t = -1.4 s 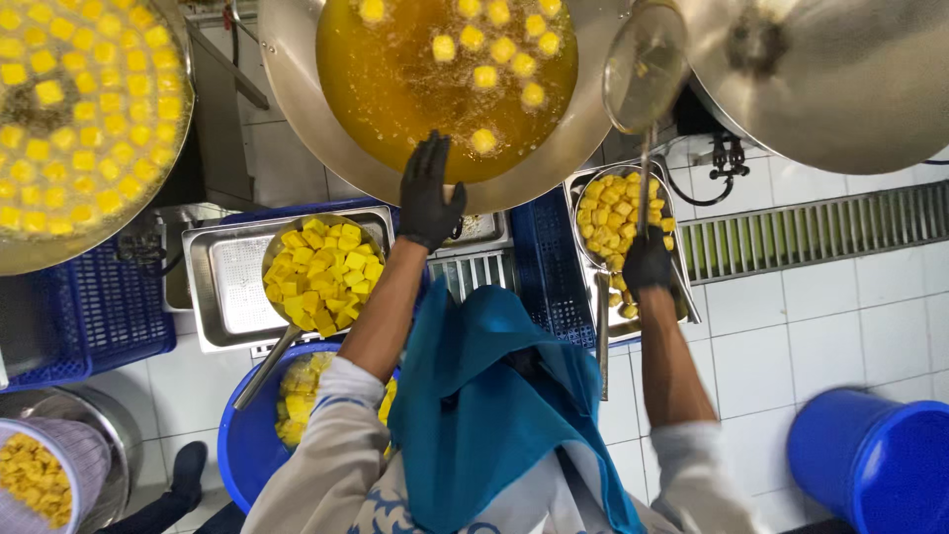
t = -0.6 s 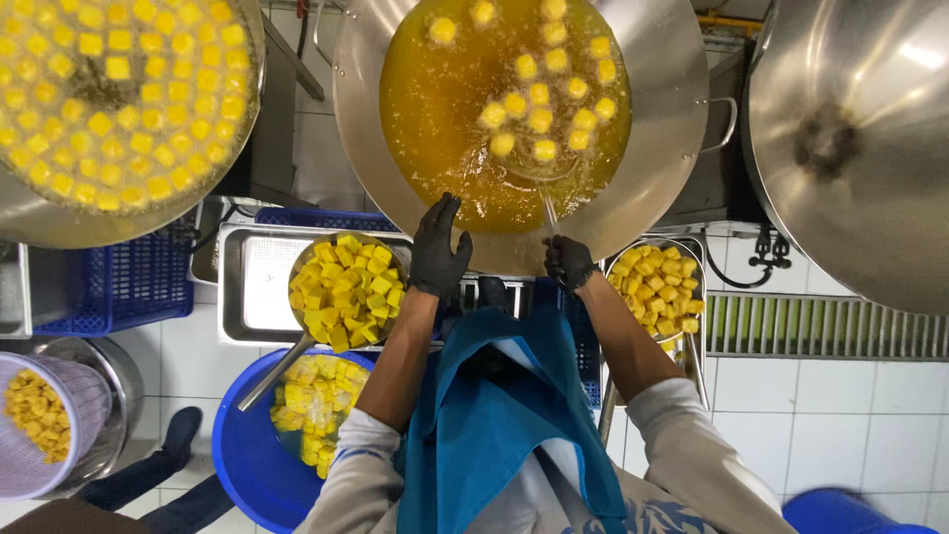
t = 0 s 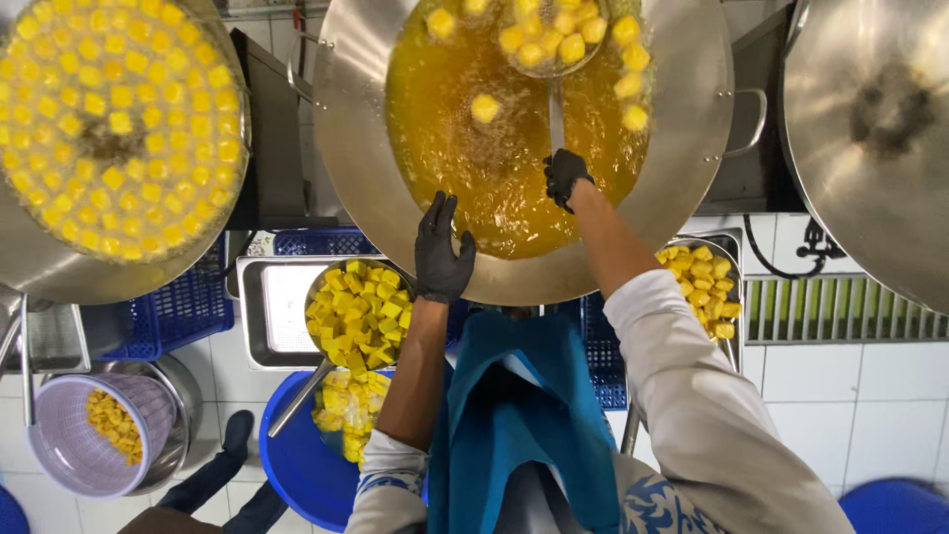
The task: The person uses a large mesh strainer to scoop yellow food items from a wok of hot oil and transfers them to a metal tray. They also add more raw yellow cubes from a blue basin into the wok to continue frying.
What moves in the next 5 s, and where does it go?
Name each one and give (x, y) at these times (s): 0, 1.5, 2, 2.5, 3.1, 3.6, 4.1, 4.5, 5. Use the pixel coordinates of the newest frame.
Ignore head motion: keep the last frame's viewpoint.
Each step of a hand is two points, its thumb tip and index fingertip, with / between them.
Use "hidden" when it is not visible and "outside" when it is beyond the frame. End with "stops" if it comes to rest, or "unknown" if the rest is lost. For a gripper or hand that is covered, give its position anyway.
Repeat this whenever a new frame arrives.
long-handled fine mesh strainer: (553, 44) (533, 196) (532, 178) (512, 156) (515, 159) (662, 224) (700, 345) (710, 344) (727, 286)
large bunch of fried yellow cubes: (552, 30) (538, 216) (542, 192) (521, 164) (526, 163) (726, 248) (750, 359) (765, 336) (758, 276)
left hand: (466, 236)/(451, 197) (475, 263)/(466, 228) (468, 267)/(459, 233) (459, 265)/(454, 231) (464, 258)/(461, 223) (588, 282)/(614, 252) (644, 324)/(672, 301) (637, 312)/(664, 287) (625, 294)/(648, 267)
right hand: (557, 156)/(547, 162) (545, 327)/(540, 325) (537, 313)/(532, 325) (527, 301)/(528, 314) (530, 296)/(527, 304) (597, 387)/(588, 392) (643, 424)/(635, 428) (662, 438)/(652, 442) (681, 395)/(669, 400)

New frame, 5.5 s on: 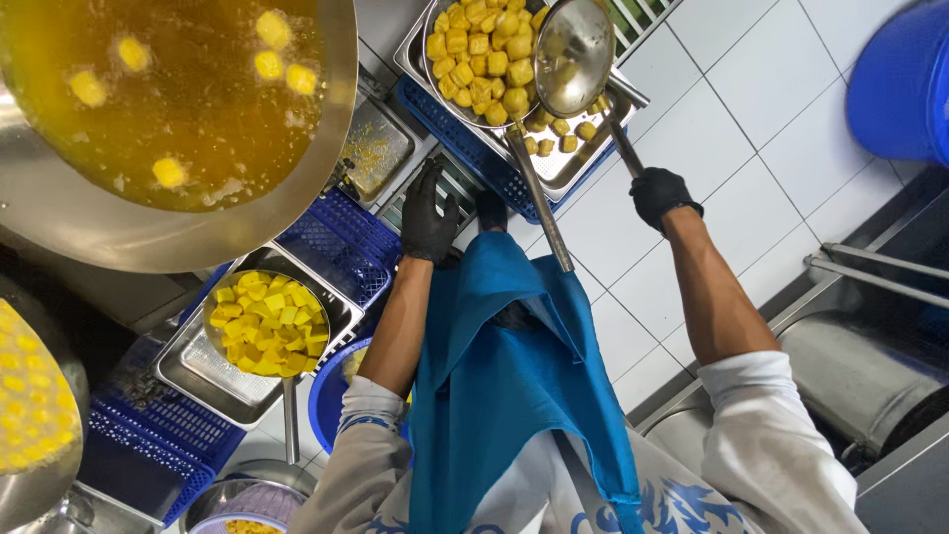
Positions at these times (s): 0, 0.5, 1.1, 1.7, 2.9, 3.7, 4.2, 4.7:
long-handled fine mesh strainer: (577, 65) outside (367, 63) (232, 176) (285, 129) (273, 138) (300, 115) (539, 85)
bunch of five fried yellow cubes: hidden hidden hidden (257, 152) (293, 99) (279, 115) (296, 100) (533, 70)
left hand: (451, 198)/(440, 162) (388, 194)/(356, 161) (293, 269)/(248, 249) (278, 317)/(241, 310) (290, 279)/(249, 263) (290, 279)/(253, 259) (326, 242)/(299, 211) (439, 205)/(429, 166)
right hand: (635, 180)/(637, 189) (602, 189)/(595, 200) (493, 132)/(499, 126) (335, 225)/(342, 235) (422, 239)/(430, 254) (407, 247)/(417, 262) (431, 240)/(438, 257) (572, 241)/(564, 253)

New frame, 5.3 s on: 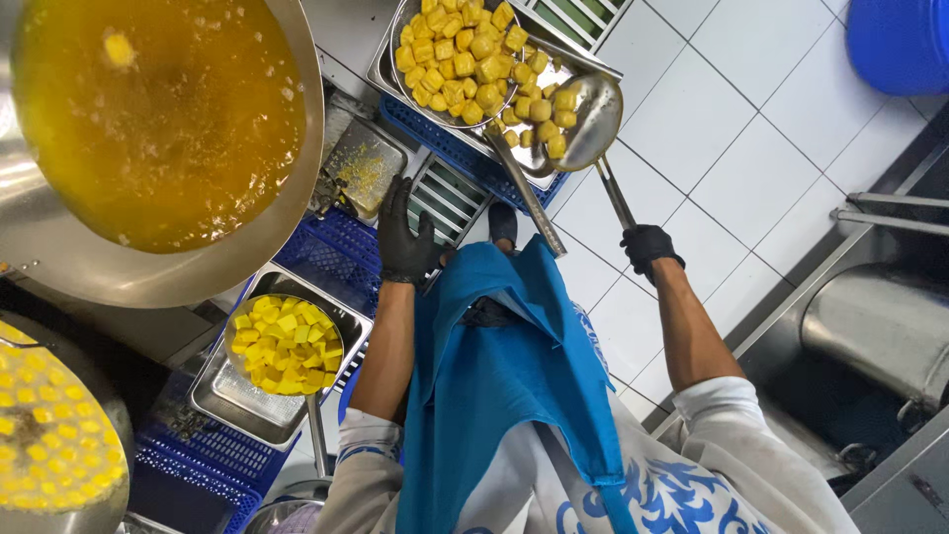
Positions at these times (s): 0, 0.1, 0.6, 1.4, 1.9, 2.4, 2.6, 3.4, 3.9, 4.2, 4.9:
long-handled fine mesh strainer: (583, 128) (587, 134) (598, 134) (588, 125) (498, 41) (488, 14) (493, 27) outside (246, 89) (204, 145) (201, 142)
bunch of five fried yellow cubes: (552, 119) (555, 124) (516, 113) (516, 113) (516, 113) (516, 113) (516, 113) hidden hidden hidden hidden
pair of fried yellow cubes: hidden hidden hidden hidden hidden hidden hidden hidden (230, 87) (199, 127) (167, 143)
left hand: (425, 216)/(409, 181) (427, 215)/(410, 180) (470, 179)/(461, 141) (474, 185)/(466, 147) (433, 178)/(416, 143) (413, 177)/(392, 144) (390, 185)/(362, 154) (274, 219)/(229, 200) (287, 270)/(244, 264) (292, 277)/(250, 274) (289, 267)/(244, 262)
right hand: (626, 232)/(621, 243) (631, 237)/(626, 251) (624, 250)/(619, 260) (609, 250)/(604, 262) (561, 172)/(561, 182) (568, 140)/(571, 149) (570, 158)/(563, 161) (429, 70)/(427, 62) (369, 114)/(371, 109) (349, 148)/(347, 139) (384, 197)/(401, 208)

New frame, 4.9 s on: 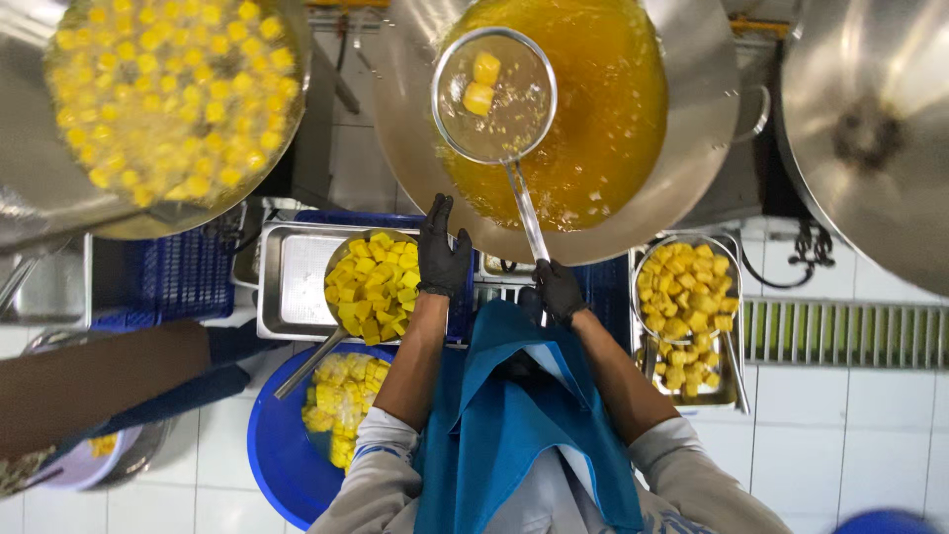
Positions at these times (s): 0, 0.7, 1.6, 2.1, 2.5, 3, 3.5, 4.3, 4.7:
long-handled fine mesh strainer: (497, 107) (544, 157) (565, 70) (538, 122) (552, 88) (571, 131) (758, 295) (764, 326) (788, 214)
pair of fried yellow cubes: (482, 83) (554, 136) (575, 37) (555, 109) (559, 60) (577, 110) (769, 282) hidden hidden
left hand: (462, 233)/(449, 199) (497, 225)/(493, 189) (481, 224)/(471, 188) (477, 226)/(468, 189) (474, 224)/(466, 188) (507, 226)/(509, 191) (648, 289)/(670, 261) (685, 310)/(711, 285) (634, 242)/(652, 200)
right hand: (539, 260)/(535, 276) (556, 281)/(549, 291) (567, 265)/(562, 277) (555, 275)/(554, 290) (555, 267)/(550, 281) (568, 302)/(558, 312) (685, 396)/(673, 395) (694, 422)/(679, 422) (686, 377)/(674, 379)

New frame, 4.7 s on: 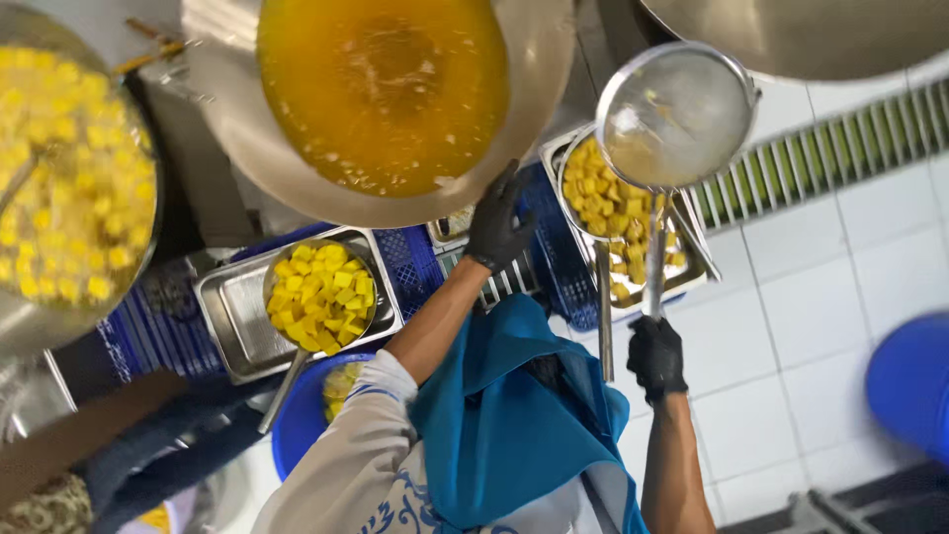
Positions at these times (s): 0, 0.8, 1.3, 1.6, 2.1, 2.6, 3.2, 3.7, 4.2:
long-handled fine mesh strainer: (675, 126) outside (430, 56) (397, 119) (353, 121) (472, 24) (486, 102) (407, 176) (415, 94)
left hand: (530, 215)/(525, 171) (351, 220)/(317, 188) (339, 250)/(302, 225) (337, 252)/(298, 231) (348, 260)/(312, 240) (366, 254)/(330, 230) (355, 260)/(317, 231) (362, 263)/(325, 241) (358, 280)/(325, 258)
right hand: (641, 319)/(631, 325) (573, 103)/(578, 87) (519, 128)/(523, 122) (513, 189)/(505, 177) (451, 198)/(459, 206) (580, 138)/(578, 133) (589, 182)/(591, 171) (506, 257)/(518, 267) (522, 217)/(532, 237)

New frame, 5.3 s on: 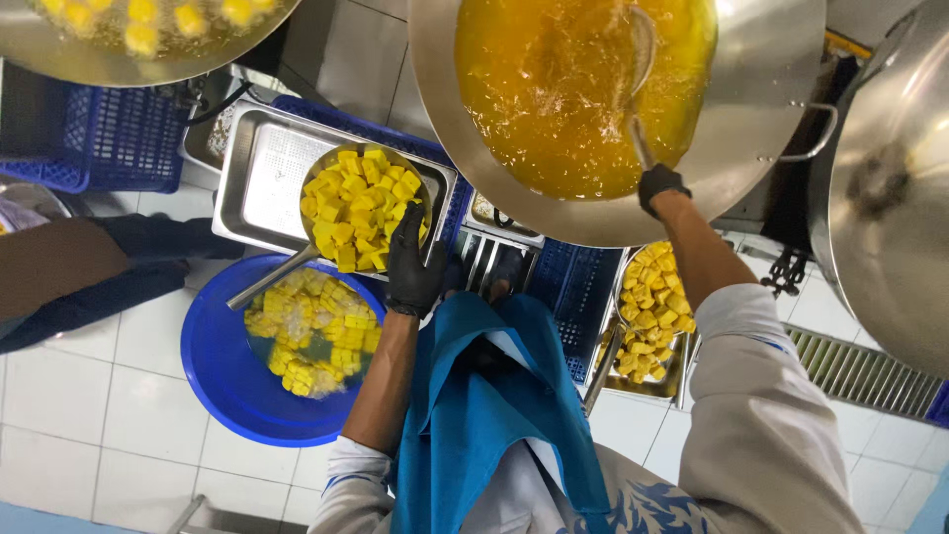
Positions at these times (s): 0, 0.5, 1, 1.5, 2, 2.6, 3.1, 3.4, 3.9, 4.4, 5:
long-handled fine mesh strainer: (630, 62) (530, 65) (520, 127) (558, 151) (553, 102) (548, 93) (557, 98) (568, 86) (583, 25) (590, 99) (604, 69)
left hand: (439, 244)/(418, 207) (436, 241)/(416, 203) (456, 245)/(448, 209) (467, 251)/(459, 210) (476, 235)/(469, 193) (478, 237)/(470, 197) (478, 241)/(473, 202) (479, 244)/(472, 205) stops
right hand: (649, 193)/(649, 188) (568, 188)/(577, 202) (540, 260)/(543, 265) (552, 288)/(544, 299) (535, 265)/(526, 277) (534, 249)/(527, 263) (534, 252)/(532, 261) (540, 250)/(532, 266) (562, 226)/(547, 241) (554, 265)/(555, 261) (567, 256)/(559, 272)

